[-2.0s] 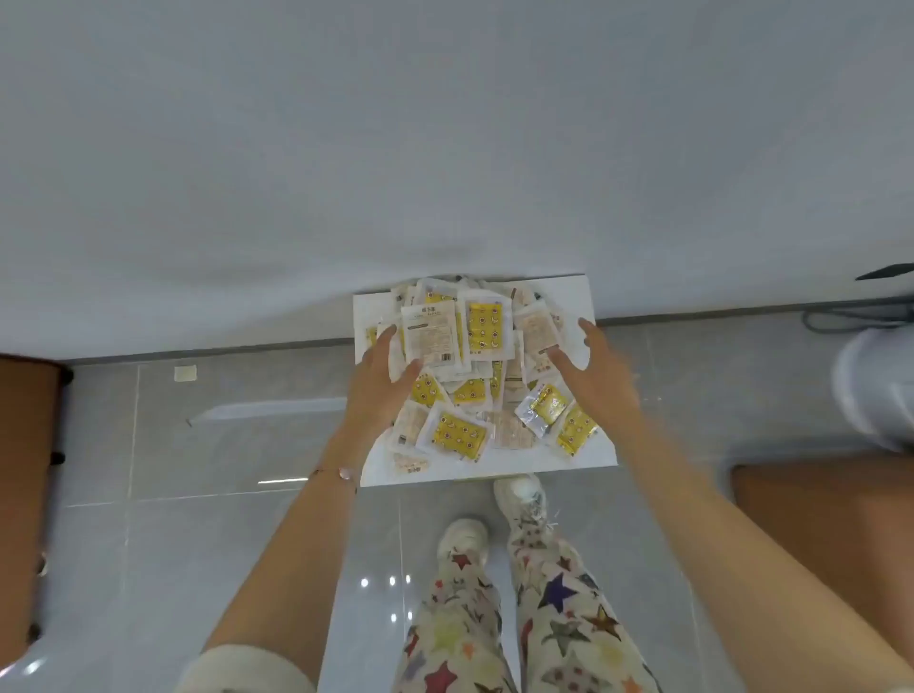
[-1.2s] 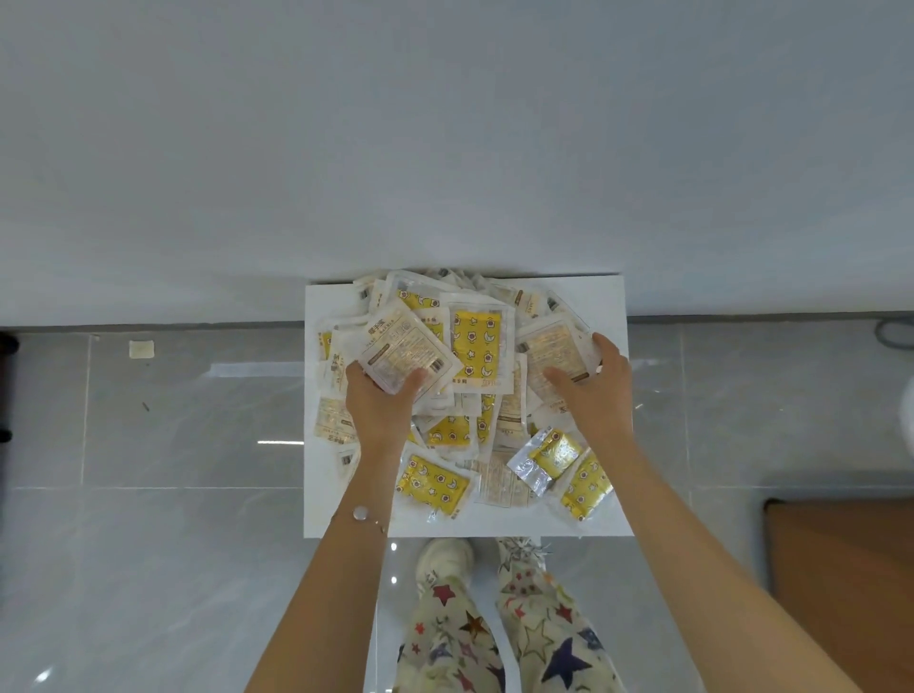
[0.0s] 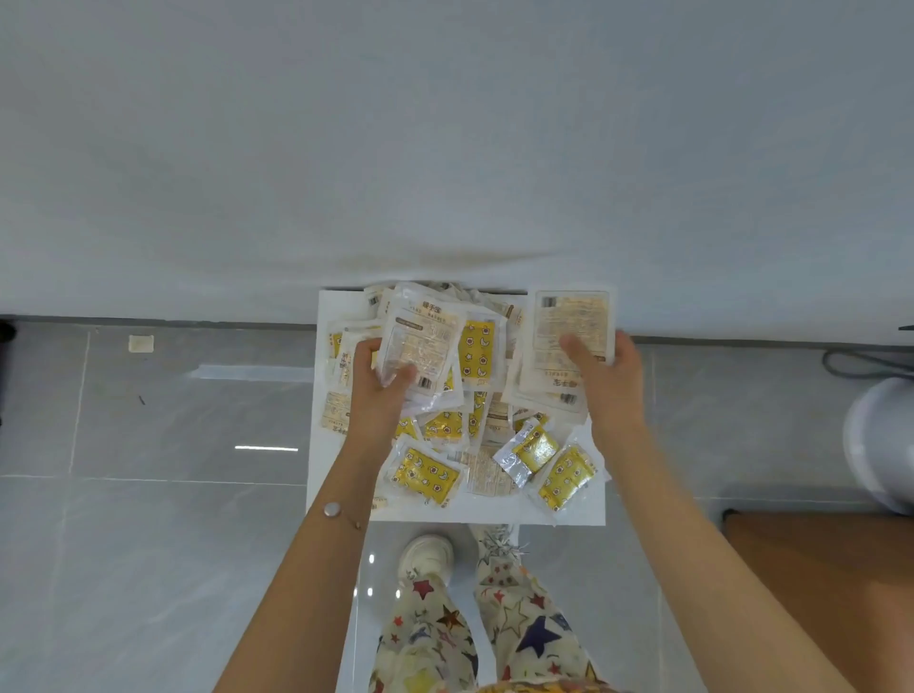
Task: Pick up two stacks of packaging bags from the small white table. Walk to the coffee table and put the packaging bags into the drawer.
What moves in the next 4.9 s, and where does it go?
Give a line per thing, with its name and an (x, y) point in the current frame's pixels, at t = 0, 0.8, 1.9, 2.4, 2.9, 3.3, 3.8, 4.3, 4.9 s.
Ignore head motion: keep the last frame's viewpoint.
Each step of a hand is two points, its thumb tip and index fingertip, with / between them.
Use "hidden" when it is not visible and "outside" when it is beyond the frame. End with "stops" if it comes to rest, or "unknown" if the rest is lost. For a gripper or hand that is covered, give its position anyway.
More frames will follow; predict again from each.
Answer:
stack of white packets, beige label on top: (421, 340) outside hidden outside outside outside stops
stack of white packets, beige label on top: (567, 347) outside outside hidden outside outside outside stops
left hand: (413, 369)/(395, 344) outside unknown
right hand: (567, 333)/(580, 323) outside unknown

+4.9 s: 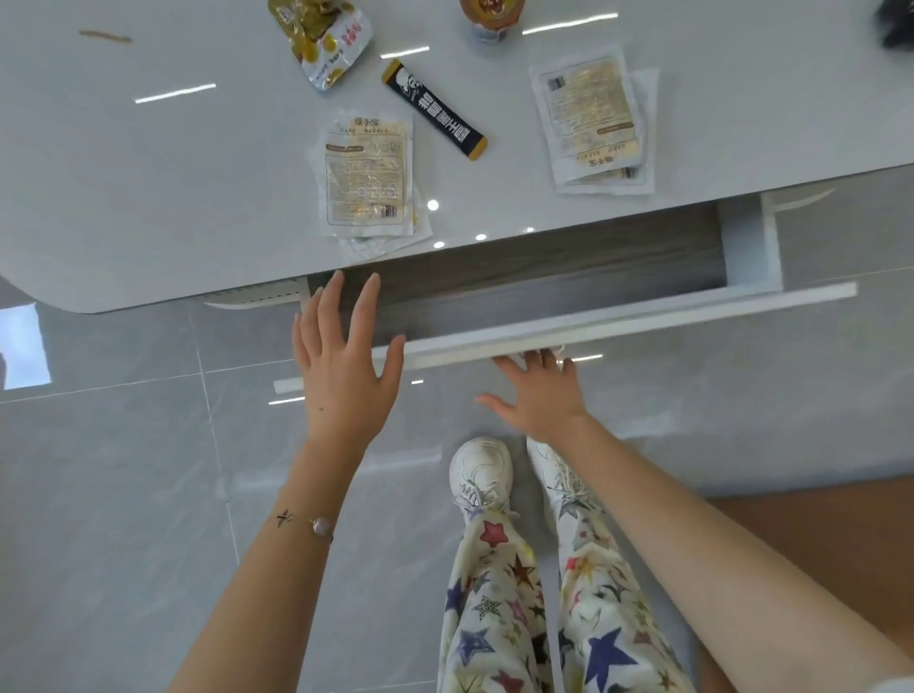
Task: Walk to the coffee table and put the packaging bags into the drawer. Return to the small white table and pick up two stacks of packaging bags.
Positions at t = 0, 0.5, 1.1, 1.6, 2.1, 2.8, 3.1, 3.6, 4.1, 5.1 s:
stack of white packets, beige label on top: (368, 179) (368, 179) (370, 176) (391, 203) (419, 331) (423, 320) (423, 320) (423, 320) hidden hidden
stack of white packets, beige label on top: (594, 121) (594, 121) (586, 106) (581, 158) (534, 312) (513, 308) (513, 308) (513, 308) hidden hidden
white drawer with wood-grain bottom: (550, 290) (543, 317) stops
left hand: (395, 332)/(369, 280) (372, 318)/(340, 265) (372, 183)/(301, 172) (401, 199)/(362, 187) (431, 331)/(410, 316) (417, 312)/(378, 277) (302, 327)/(224, 211) unknown
right hand: (479, 394)/(498, 352) (478, 442)/(491, 429) (576, 130)/(620, 93) (584, 173)/(624, 136) (544, 310)/(552, 277) (532, 310)/(538, 261) (610, 233)/(552, 50) unknown

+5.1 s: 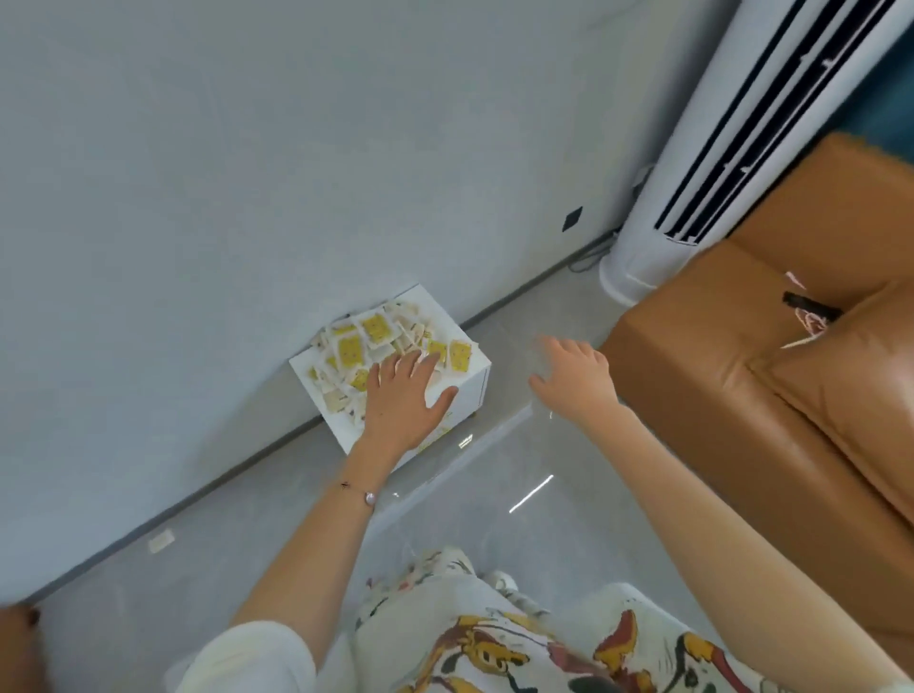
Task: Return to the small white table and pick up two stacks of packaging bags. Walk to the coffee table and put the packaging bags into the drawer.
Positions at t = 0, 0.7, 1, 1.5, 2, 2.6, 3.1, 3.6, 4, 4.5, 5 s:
stack of yellow patterned packets: hidden (348, 348) (348, 348) (348, 348) (358, 346) (382, 341) (372, 329) (319, 343) (239, 446) outside outside
stack of yellow patterned packets: (458, 356) (458, 356) (458, 356) (455, 352) (454, 345) (438, 343) (412, 313) (364, 274) (279, 338) outside outside
left hand: (451, 387)/(434, 355) (385, 315)/(370, 319) (375, 328)/(358, 330) (375, 333)/(338, 340) (374, 339)/(344, 344) (391, 338)/(364, 336) (371, 330)/(367, 326) (306, 331)/(284, 340) (214, 438)/(188, 462) outside outside
right hand: (535, 371)/(538, 331) (461, 306)/(465, 284) (458, 333)/(462, 314) (451, 359)/(453, 337) (453, 352)/(456, 337) (436, 345)/(437, 340) (416, 310)/(417, 298) (360, 261)/(361, 250) (267, 320)/(254, 304) outside outside

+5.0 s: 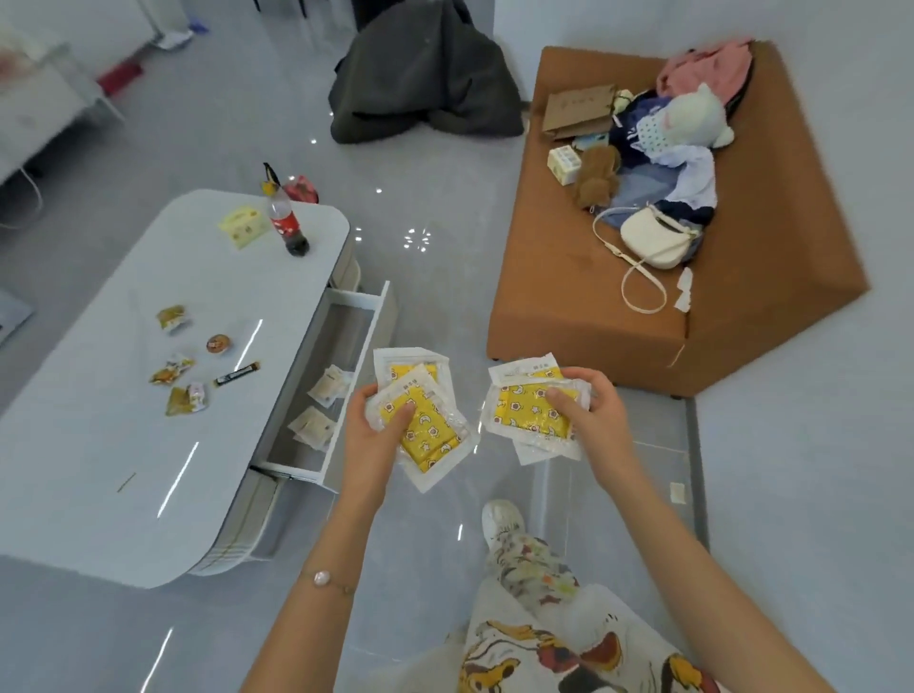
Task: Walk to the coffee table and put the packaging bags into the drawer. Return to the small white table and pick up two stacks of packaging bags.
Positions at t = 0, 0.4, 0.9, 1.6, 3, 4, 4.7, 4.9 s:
stack of yellow patterned packets: (418, 417) (361, 344) (300, 340) (312, 401) (326, 405) stops
stack of yellow patterned packets: (534, 407) (451, 290) (353, 259) (328, 353) (338, 365) stops
left hand: (411, 402)/(385, 384) (348, 333)/(322, 332) (286, 336)/(269, 347) (305, 402)/(299, 414) (161, 351)/(112, 386) outside outside outside
right hand: (547, 393)/(559, 374) (455, 271)/(458, 258) (352, 246)/(351, 233) (323, 345)/(321, 340) (142, 307)/(79, 321) outside outside outside

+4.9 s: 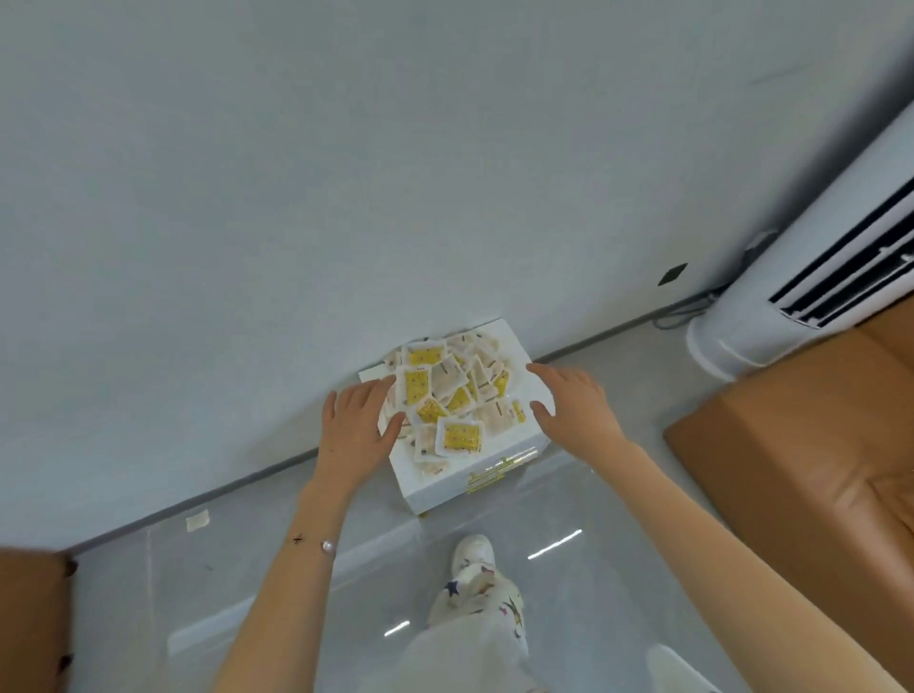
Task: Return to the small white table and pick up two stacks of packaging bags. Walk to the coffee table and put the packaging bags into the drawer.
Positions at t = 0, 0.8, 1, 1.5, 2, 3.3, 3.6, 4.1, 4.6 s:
stack of packets, yellow one on top: (416, 384) (417, 379) (414, 386) (432, 378) (440, 375) (188, 545) outside outside hidden
stack of white packets, beige print on top: hidden (483, 357) (482, 355) (485, 356) (485, 361) (270, 417) outside outside hidden
left hand: (400, 413)/(390, 385) (412, 384)/(402, 376) (423, 388)/(396, 389) (435, 381)/(419, 372) (439, 382)/(426, 367) (189, 558)/(112, 593) outside unknown
right hand: (535, 397)/(531, 360) (486, 370)/(495, 353) (482, 362)/(489, 356) (482, 365)/(494, 356) (489, 364)/(491, 359) (272, 401)/(254, 376) outside outside unknown

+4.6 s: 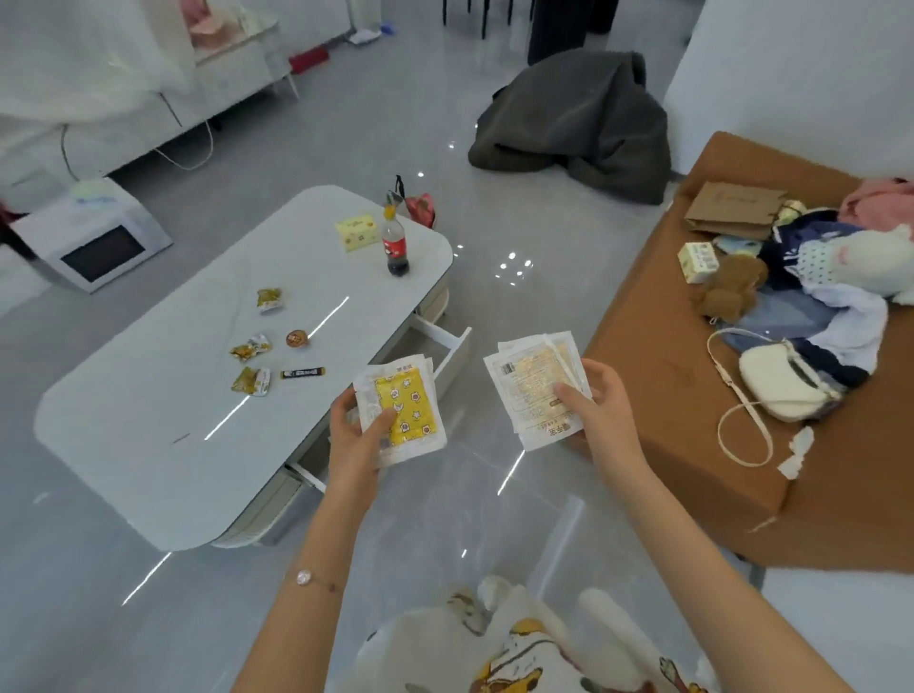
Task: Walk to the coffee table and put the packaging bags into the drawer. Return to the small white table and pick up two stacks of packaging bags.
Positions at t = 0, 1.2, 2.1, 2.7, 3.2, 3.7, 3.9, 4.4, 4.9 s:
stack of packets, yellow one on top: (401, 409) (370, 406) (375, 414) (375, 414) (375, 414) hidden hidden hidden hidden
stack of white packets, beige print on top: (538, 387) (406, 356) (411, 371) (411, 371) (411, 371) hidden hidden hidden hidden
left hand: (395, 410)/(362, 386) (368, 406)/(357, 415) (360, 348)/(339, 345) (307, 315)/(260, 314) (240, 552)/(159, 598) outside outside outside outside
right hand: (556, 387)/(572, 365) (411, 352)/(411, 345) (380, 310)/(370, 299) (336, 266)/(298, 250) (221, 439)/(147, 453) outside outside unknown

